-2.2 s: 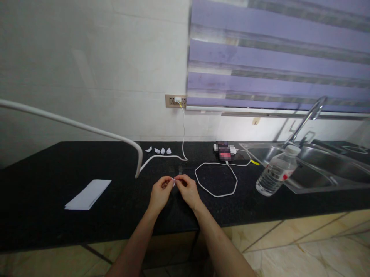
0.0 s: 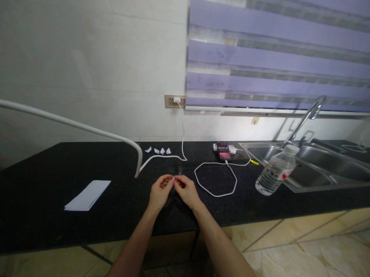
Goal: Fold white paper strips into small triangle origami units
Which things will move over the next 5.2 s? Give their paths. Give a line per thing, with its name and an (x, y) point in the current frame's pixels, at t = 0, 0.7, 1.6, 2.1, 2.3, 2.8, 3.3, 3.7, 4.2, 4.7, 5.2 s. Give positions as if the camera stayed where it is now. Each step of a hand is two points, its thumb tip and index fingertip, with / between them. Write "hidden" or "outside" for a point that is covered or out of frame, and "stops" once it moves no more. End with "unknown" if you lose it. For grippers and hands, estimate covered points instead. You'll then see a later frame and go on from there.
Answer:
left hand: (174, 180)/(173, 177) (174, 182)/(173, 178) (173, 181)/(175, 181) (171, 183)/(173, 186) (171, 184)/(173, 186) (171, 183)/(173, 181) (173, 182)/(172, 179) (172, 180)/(169, 179) (172, 180)/(170, 180) (171, 180)/(172, 176) (173, 183)/(174, 177)

